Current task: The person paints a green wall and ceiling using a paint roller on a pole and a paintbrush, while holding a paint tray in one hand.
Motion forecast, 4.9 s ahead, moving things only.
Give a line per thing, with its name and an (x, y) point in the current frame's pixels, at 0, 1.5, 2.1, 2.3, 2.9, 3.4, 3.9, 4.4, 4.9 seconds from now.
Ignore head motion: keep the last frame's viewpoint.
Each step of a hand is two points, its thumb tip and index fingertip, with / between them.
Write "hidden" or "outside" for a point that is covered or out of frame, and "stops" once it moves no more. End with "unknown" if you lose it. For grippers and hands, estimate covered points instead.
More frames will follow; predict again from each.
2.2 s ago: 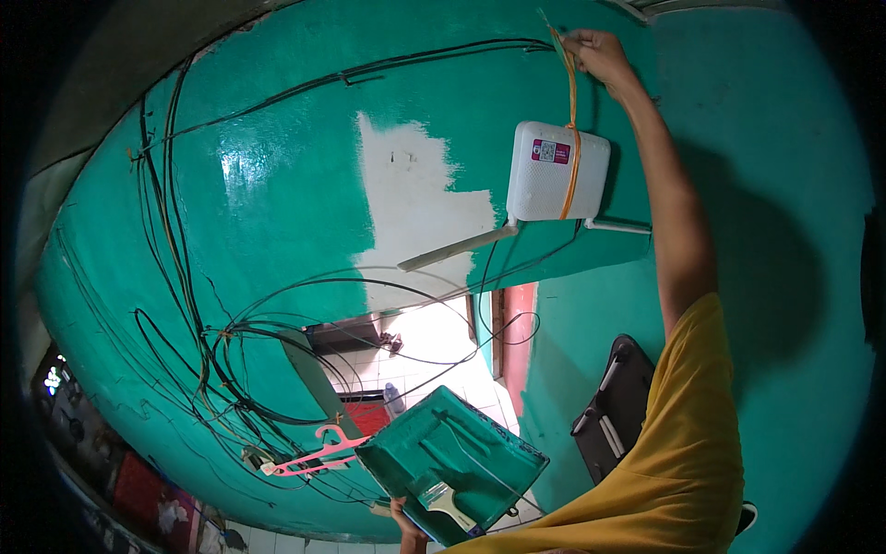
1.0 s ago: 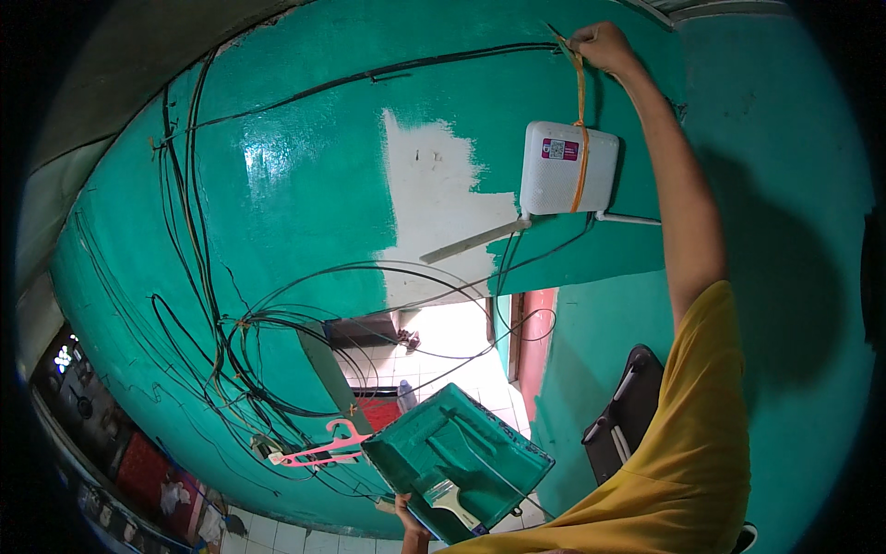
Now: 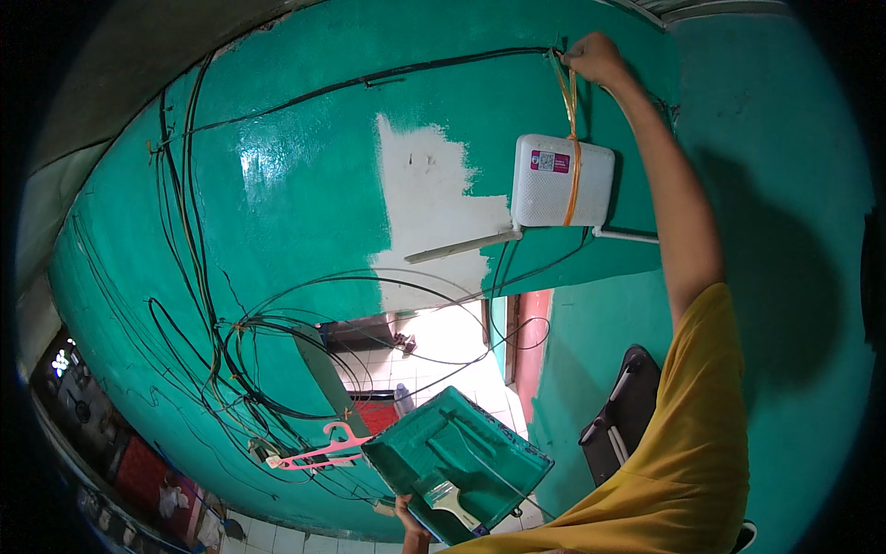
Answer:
paintbrush with cream and blue handle: (448, 501) (453, 505) (450, 512) (449, 509) (450, 509) (451, 509) (443, 508) (450, 519) (447, 518)
paint roller with orange handle: (491, 471) (500, 475) (501, 484) (501, 483) (511, 487) (515, 488) (529, 487) (518, 492) (532, 485)
right hand: (567, 61)/(572, 60) (569, 74)/(569, 71) (595, 122)/(611, 104) (584, 211)/(589, 180) (594, 528)/(594, 493) (602, 551)/(609, 544) (613, 549)/(617, 548) (603, 532)/(611, 531) (636, 525)/(639, 516)

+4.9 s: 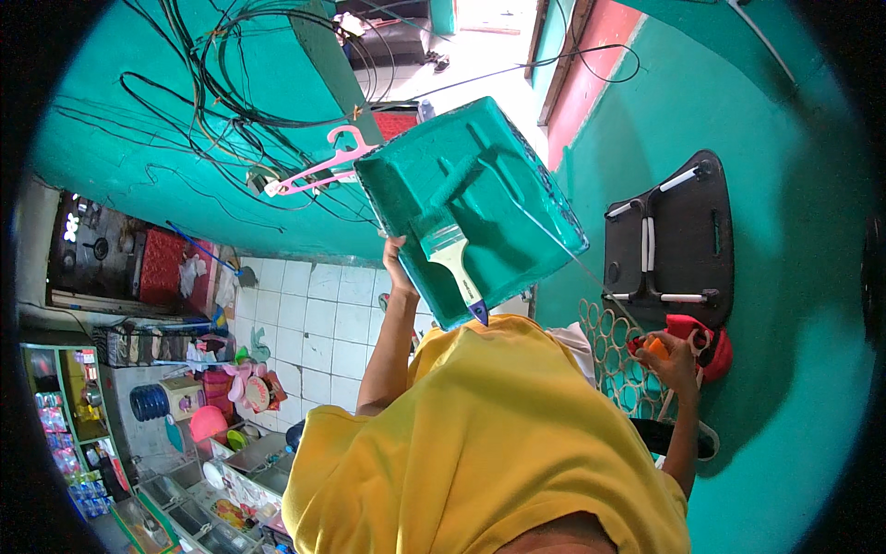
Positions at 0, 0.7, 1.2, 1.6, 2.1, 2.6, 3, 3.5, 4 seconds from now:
green paint tray: (472, 211) (478, 218) (498, 210) (481, 209) (480, 209) (475, 214) (480, 211) (478, 200) (485, 199)
paintbrush with cream and blue handle: (450, 256) (460, 262) (473, 264) (503, 221) (541, 176) (510, 232) (514, 258) (545, 223) (551, 212)
paint roller with orange handle: (554, 241) (544, 229) (547, 219) (505, 176) (565, 229) (528, 199) (535, 209) (526, 189) (522, 179)
left hand: (400, 238)/(417, 226) (409, 243)/(428, 229) (427, 239)/(445, 228) (420, 237)/(438, 228) (416, 229)/(439, 218) (414, 230)/(440, 220) (416, 230)/(439, 221) (417, 224)/(437, 215) (419, 221)/(440, 212)
right hand: (640, 352)/(645, 342) (607, 297)/(628, 263) (497, 288)/(474, 286) (519, 235)/(513, 214) (569, 163)/(560, 167) (530, 240)/(521, 229) (545, 283)/(523, 270) (563, 227)/(563, 216) (565, 222)/(562, 208)

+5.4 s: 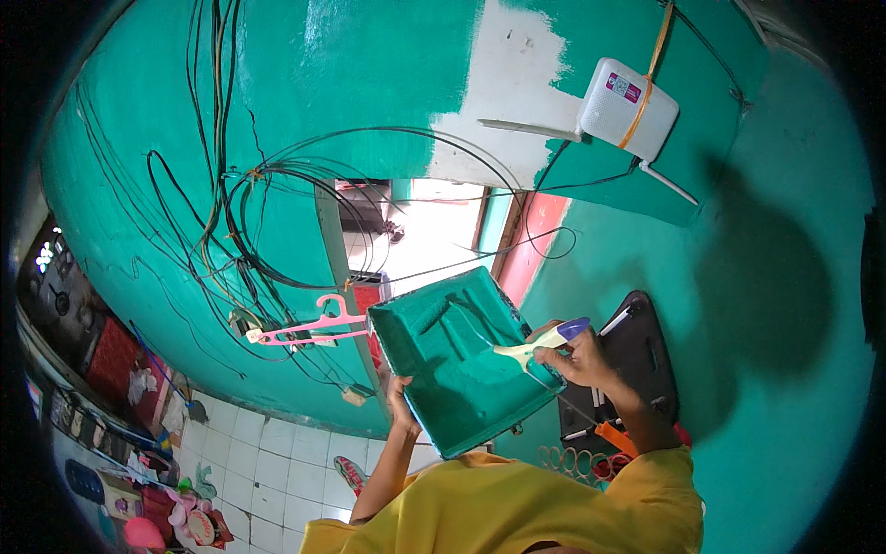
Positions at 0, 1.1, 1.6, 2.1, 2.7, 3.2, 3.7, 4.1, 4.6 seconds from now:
paintbrush with cream and blue handle: (523, 352) (605, 38) (548, 4) (518, 71) (501, 68) (495, 9) (494, 55) (489, 11) outside
paint roller with orange handle: (494, 345) (530, 356) stops
left hand: (407, 379)/(423, 373) (415, 365)/(432, 356) (421, 371)/(436, 365) stops
right hand: (539, 355)/(535, 343) (629, 51)/(622, 37) (565, 6)/outside (529, 62)/(530, 53) (511, 60)/(512, 56) (520, 42)/(491, 24) (507, 53)/(505, 41) (517, 40)/(493, 19) (504, 6)/outside

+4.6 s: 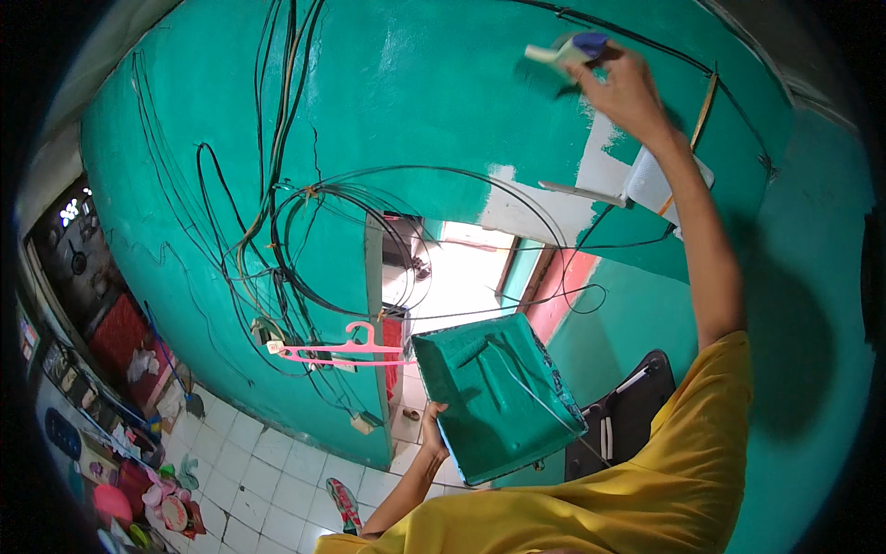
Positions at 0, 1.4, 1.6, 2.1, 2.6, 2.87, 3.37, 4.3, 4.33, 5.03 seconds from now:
paintbrush with cream and blue handle: (556, 58) (643, 89) (614, 146) (618, 149) (653, 102) (630, 120) (609, 148) (639, 58) (637, 54) (608, 38)
right hand: (570, 74)/(567, 56) (649, 114)/(644, 91) (643, 173)/(626, 150) (646, 178)/(631, 155) (664, 119)/(663, 97) (650, 126)/(648, 109) (631, 166)/(620, 137) (647, 83)/(645, 61) (648, 86)/(643, 60) (626, 65)/(616, 44)

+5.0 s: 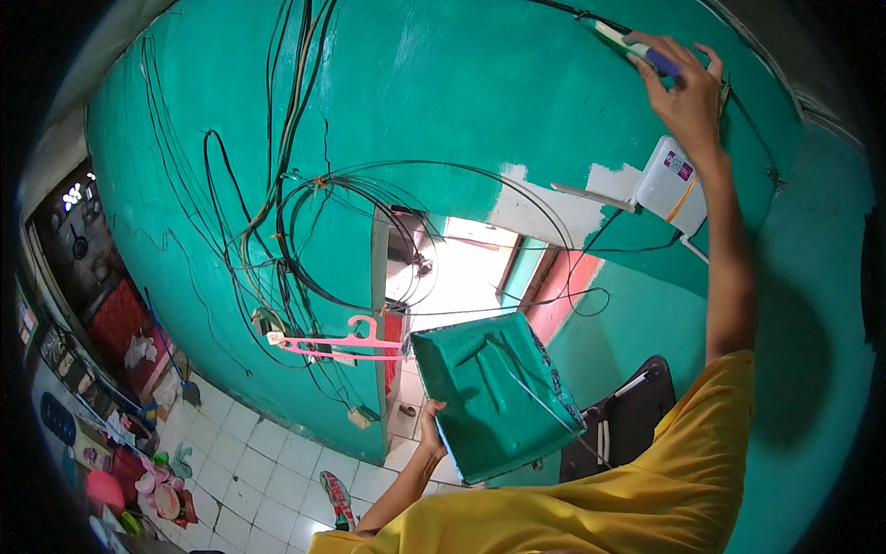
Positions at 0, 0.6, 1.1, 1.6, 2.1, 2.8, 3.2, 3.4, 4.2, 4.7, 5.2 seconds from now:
paintbrush with cream and blue handle: (623, 42) (617, 93) (617, 160) (619, 160) (635, 131) (617, 134) (630, 140) (630, 141) (638, 134) (638, 139) (661, 110)
right hand: (640, 69)/(631, 48) (630, 108)/(635, 92) (636, 157)/(638, 139) (639, 156)/(641, 132) (659, 137)/(664, 120) (634, 131)/(627, 110) (641, 135)/(634, 114) (643, 138)/(636, 117) (649, 128)/(643, 111) (648, 131)/(647, 114) (673, 106)/(670, 86)

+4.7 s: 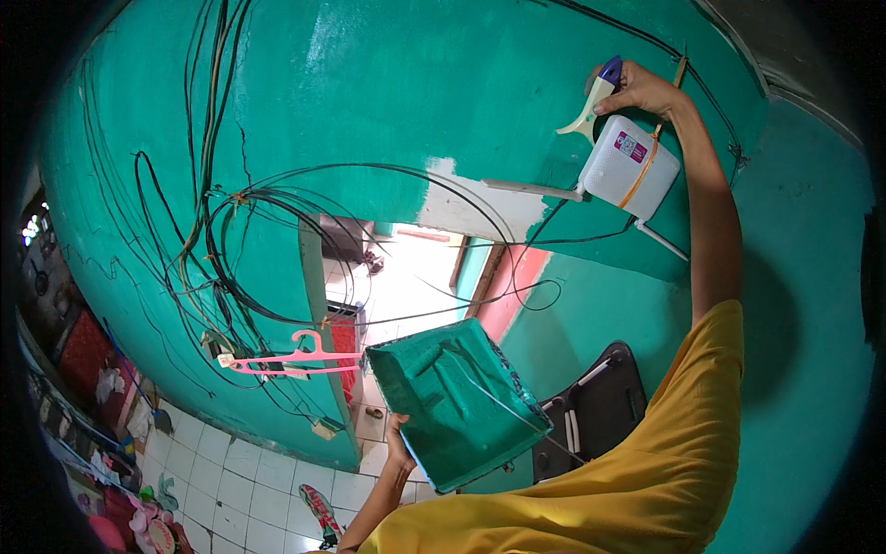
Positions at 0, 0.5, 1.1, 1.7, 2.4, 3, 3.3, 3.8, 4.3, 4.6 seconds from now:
paintbrush with cream and blue handle: (586, 120) (613, 88) (645, 45) (580, 85) (558, 125) (570, 132) (573, 127) (585, 136) (601, 132) (614, 115)
right hand: (597, 111)/(596, 93) (626, 83)/(623, 62) (677, 54)/(671, 31) (598, 78)/(601, 59) (576, 118)/(572, 93) (583, 122)/(582, 99) (587, 118)/(583, 98) (596, 127)/(592, 110) (618, 130)/(612, 110) (633, 114)/(629, 96)

